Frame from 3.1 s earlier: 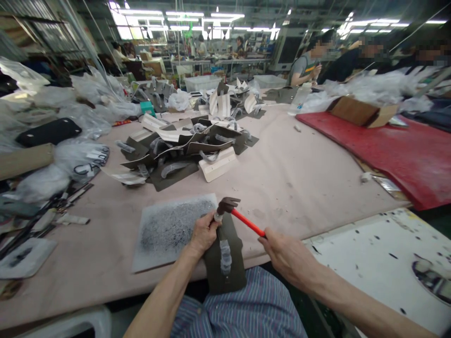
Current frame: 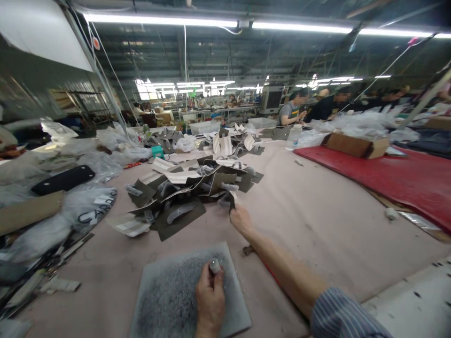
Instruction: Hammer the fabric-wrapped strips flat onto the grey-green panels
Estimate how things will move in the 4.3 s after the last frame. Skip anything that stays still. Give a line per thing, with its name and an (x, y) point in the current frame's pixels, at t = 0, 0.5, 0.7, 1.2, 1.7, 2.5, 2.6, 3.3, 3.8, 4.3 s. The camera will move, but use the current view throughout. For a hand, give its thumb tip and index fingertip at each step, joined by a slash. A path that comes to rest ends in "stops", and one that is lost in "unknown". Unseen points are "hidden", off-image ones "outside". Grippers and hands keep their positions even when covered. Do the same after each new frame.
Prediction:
claw hammer with orange and black handle: (266, 269) (266, 269) (266, 269) (266, 269) (266, 269) (266, 269) (282, 278) (268, 283) (270, 279) (291, 283)
metal punch with white wrapped grip: (215, 268) (201, 274) (216, 266) (220, 266) (221, 266) (225, 269) (226, 272) stops
grey-green panel with wrapped handle: (231, 200) (247, 330) (248, 336) (247, 328) (246, 330) (248, 330) (247, 332) (246, 334) (245, 330) (246, 334)
left hand: (221, 270)/(217, 264) (209, 273)/(203, 267) (223, 269)/(215, 259) (227, 268)/(224, 264) (227, 267)/(225, 265) (231, 275)/(229, 267) (231, 277)/(231, 269) stops
right hand: (229, 208)/(230, 213) outside outside outside outside (289, 305)/(290, 297) (289, 298)/(289, 290) (279, 289)/(289, 298) (278, 293)/(287, 301) (264, 319)/(246, 297)

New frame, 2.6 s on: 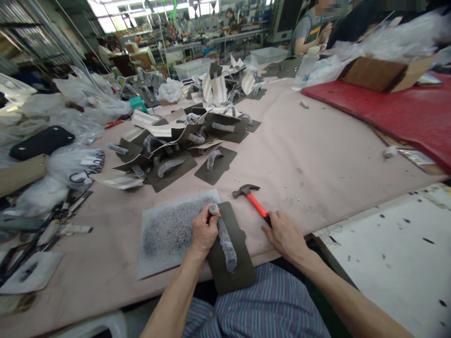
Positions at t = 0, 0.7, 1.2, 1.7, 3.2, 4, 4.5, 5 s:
claw hammer with orange and black handle: (261, 210) (244, 211) (250, 210) (269, 213) (269, 213) (268, 210) (272, 201) (256, 219)
left hand: (217, 214)/(218, 208) (217, 215)/(221, 212) (217, 216)/(220, 211) (218, 216)/(219, 210) (219, 214)/(216, 208) (221, 216)/(220, 210) (221, 219)/(223, 216) (221, 220)/(224, 216)
right hand: (268, 225)/(269, 219) (255, 217)/(263, 223) (255, 221)/(263, 226) (243, 239)/(228, 226) (220, 243)/(225, 227) (276, 223)/(278, 220) (268, 216)/(273, 226) (271, 223)/(276, 233)

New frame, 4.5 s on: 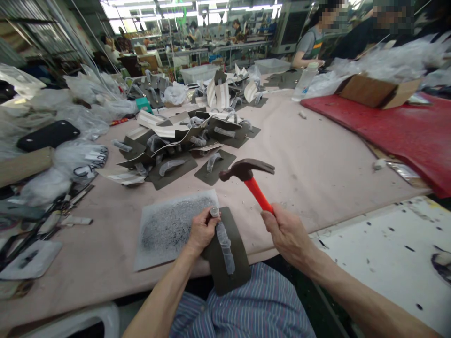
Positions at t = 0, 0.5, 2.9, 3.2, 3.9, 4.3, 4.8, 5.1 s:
claw hammer with orange and black handle: (264, 202) (248, 216) (248, 204) stops
metal punch with white wrapped grip: (214, 213) (215, 215) hidden hidden (204, 209) (185, 212) (205, 200) (205, 199)
grey-green panel with wrapped handle: (215, 166) (215, 166) (215, 166) (215, 166) (209, 171) (231, 216) (218, 240) (220, 240)

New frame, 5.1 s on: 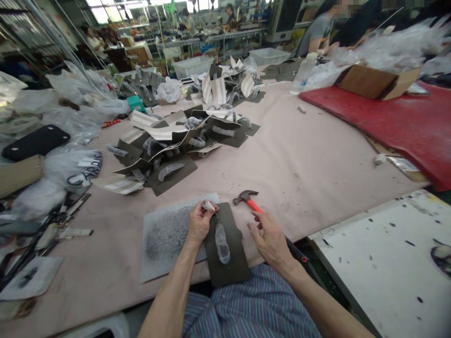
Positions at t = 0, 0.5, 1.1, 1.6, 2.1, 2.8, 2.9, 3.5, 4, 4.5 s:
claw hammer with orange and black handle: (263, 217) (263, 217) (240, 220) (247, 214) (262, 218) (262, 218) (262, 218) (262, 218) (260, 222) (253, 202)
metal punch with white wrapped grip: (209, 206) (209, 206) (214, 211) (215, 209) (213, 211) (195, 203) (202, 206) (209, 212) (211, 213) (213, 215)
left hand: (214, 208)/(211, 204) (215, 208)/(213, 205) (216, 214)/(220, 211) (217, 215)/(221, 211) (218, 214)/(219, 211) (203, 204)/(197, 200) (210, 208)/(206, 205) (214, 214)/(212, 209) (215, 217)/(216, 214) (216, 219)/(219, 217)
right hand: (252, 224)/(251, 214) (268, 224)/(269, 222) (249, 220)/(256, 227) (251, 222)/(258, 228) unknown

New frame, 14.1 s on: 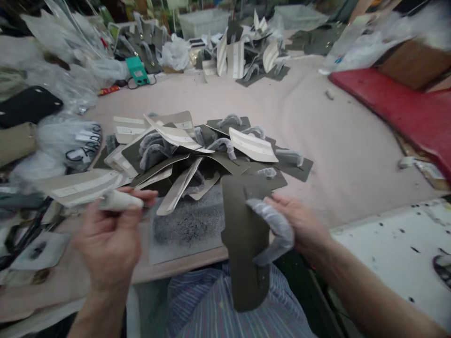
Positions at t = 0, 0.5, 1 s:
metal punch with white wrapped grip: (121, 201) (215, 216) (220, 214)
grey-green panel with wrapped handle: (248, 239) (235, 255) (234, 258)
left hand: (153, 213)/(145, 197) (224, 222)/(220, 214) (226, 217)/(224, 213)
right hand: (256, 208)/(249, 215) (241, 222)/(241, 228) (262, 224)/(265, 219)

